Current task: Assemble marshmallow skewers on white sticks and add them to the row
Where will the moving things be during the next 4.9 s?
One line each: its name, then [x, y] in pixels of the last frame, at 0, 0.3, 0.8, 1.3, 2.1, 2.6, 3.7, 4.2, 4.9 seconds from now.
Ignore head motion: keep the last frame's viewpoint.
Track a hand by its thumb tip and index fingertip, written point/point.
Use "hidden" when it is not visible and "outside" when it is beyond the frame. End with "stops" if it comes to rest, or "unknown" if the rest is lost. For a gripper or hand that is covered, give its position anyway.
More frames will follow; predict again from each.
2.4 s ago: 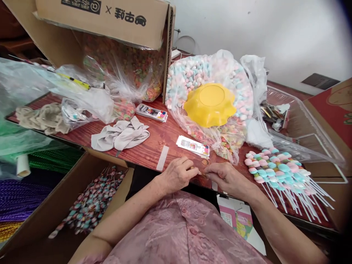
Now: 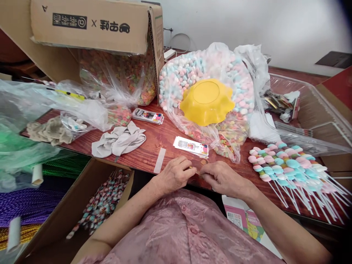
clear packet of gold twist ties: [198, 173] [199, 169] [204, 169] [204, 168] [205, 166] [208, 165] [205, 174] [205, 177] [209, 187]
left hand: [190, 171]/[193, 173] [191, 169]/[193, 172] [197, 172]/[200, 174] [197, 169]/[200, 173] [198, 169]/[197, 174] [209, 180]/[207, 172] [216, 177]/[211, 173] [217, 179]/[214, 175] [206, 166]/[208, 169]
right hand: [204, 175]/[204, 182] [207, 171]/[204, 175] [214, 170]/[209, 171] [214, 171]/[210, 172] [212, 164]/[211, 169] [224, 168]/[221, 172] [224, 161]/[221, 161] [217, 172]/[222, 160] [216, 173]/[217, 168]

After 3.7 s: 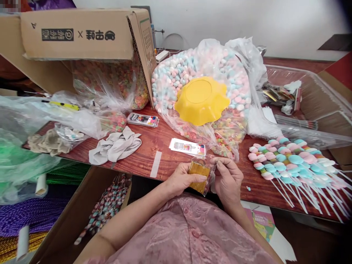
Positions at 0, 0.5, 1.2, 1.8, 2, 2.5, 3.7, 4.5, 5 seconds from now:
clear packet of gold twist ties: [200, 177] [200, 180] [205, 190] [210, 197] [212, 199] [202, 185] [195, 180] [197, 183] [198, 178]
left hand: [209, 180]/[206, 176] [210, 182]/[210, 177] [200, 169]/[203, 172] [196, 180]/[200, 179] [194, 183]/[201, 182] [199, 173]/[202, 164] [210, 199]/[205, 193] [204, 194]/[199, 190] [204, 188]/[198, 190]
right hand: [220, 162]/[217, 162] [213, 174]/[217, 161] [211, 174]/[213, 169] [214, 181]/[216, 180] [215, 182]/[216, 181] [207, 178]/[208, 173] [214, 172]/[213, 172] [207, 178]/[199, 179] [210, 175]/[203, 175]

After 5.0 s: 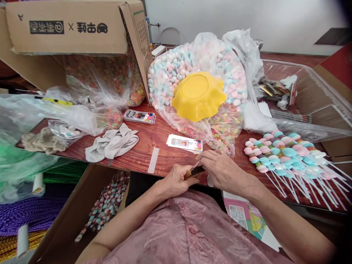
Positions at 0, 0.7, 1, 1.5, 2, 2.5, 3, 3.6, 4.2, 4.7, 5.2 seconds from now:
clear packet of gold twist ties: [194, 172] [195, 174] [193, 174] [194, 177] [193, 176] [188, 167] [190, 164] [188, 166] [189, 171] [195, 167] [196, 169]
left hand: [200, 181]/[194, 183] [203, 188]/[204, 186] [201, 186]/[204, 183] [202, 186]/[203, 182] [201, 181]/[203, 180] [195, 181]/[196, 173] [199, 175]/[200, 168] [198, 174]/[198, 174] [195, 178]/[195, 179] [200, 176]/[203, 173] [202, 178]/[202, 176]
right hand: [206, 169]/[200, 169] [194, 176]/[188, 169] [193, 164]/[182, 148] [190, 173]/[183, 161] [185, 168]/[186, 168] [184, 165]/[185, 168] [190, 157]/[184, 149] [198, 159]/[193, 160] [193, 169]/[191, 170] [202, 157]/[199, 162] [201, 166]/[197, 167]

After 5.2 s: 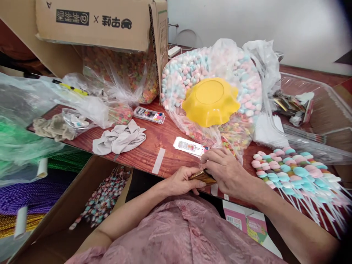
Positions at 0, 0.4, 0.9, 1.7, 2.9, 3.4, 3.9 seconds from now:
clear packet of gold twist ties: [203, 176] [205, 174] [201, 172] [201, 184] [205, 184] [213, 174] [205, 170]
bunch of gold twist ties: hidden hidden hidden [221, 170] [228, 168] [238, 159] [233, 158]
left hand: [209, 187]/[208, 185] [209, 187]/[211, 182] [204, 176]/[211, 180] [209, 203]/[214, 187] [212, 204]/[217, 190] [221, 187]/[219, 181] [212, 177]/[210, 175]
right hand: [209, 174]/[204, 174] [223, 163]/[213, 167] [232, 160]/[211, 144] [219, 166]/[211, 173] [250, 141]/[229, 151] [252, 143]/[228, 145] [230, 151]/[215, 151]

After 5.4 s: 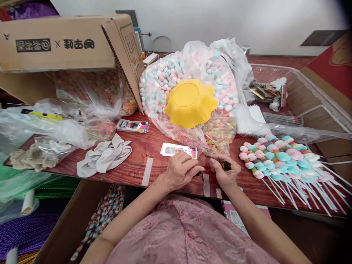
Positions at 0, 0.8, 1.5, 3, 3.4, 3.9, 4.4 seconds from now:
clear packet of gold twist ties: [195, 172] [189, 165] [195, 166] [302, 117] stops
bunch of gold twist ties: [224, 165] [223, 162] [218, 163] [351, 161] [224, 177] [199, 171] [199, 176]
left hand: [204, 171]/[199, 169] [193, 166]/[196, 155] [202, 162]/[207, 161] [190, 174]/[196, 174] [191, 179]/[199, 181] [192, 171]/[204, 159] [195, 179]/[202, 175]
right hand: [211, 160]/[212, 159] [208, 160]/[206, 162] [207, 161]/[206, 165] [320, 135]/[297, 144] [216, 172]/[215, 178] [202, 170]/[199, 169] [205, 177]/[197, 170]

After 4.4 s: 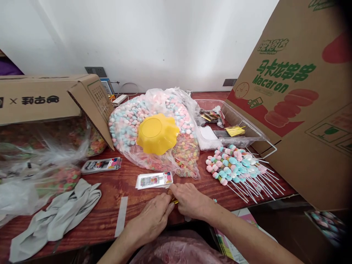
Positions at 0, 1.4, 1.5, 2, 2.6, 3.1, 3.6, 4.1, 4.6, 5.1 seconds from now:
bunch of gold twist ties: [175, 201] [169, 192] [168, 190] [171, 192] [171, 193] [172, 199] [173, 201] [173, 206] [166, 207] [170, 203]
left hand: [171, 206]/[178, 200] [175, 195]/[177, 203] [174, 192]/[177, 197] [176, 192]/[180, 183] [177, 193]/[180, 199] [180, 200]/[181, 202] [179, 209]/[171, 217] [177, 212]/[170, 211] [169, 195]/[170, 208] [173, 194]/[173, 206]
right hand: [181, 201]/[173, 196] [177, 192]/[162, 168] [175, 201]/[161, 170] [171, 212]/[155, 188] [171, 216]/[169, 179] [170, 213]/[161, 187] [177, 200]/[166, 201] [179, 202]/[171, 207] [171, 194]/[167, 201] [173, 196]/[169, 201]

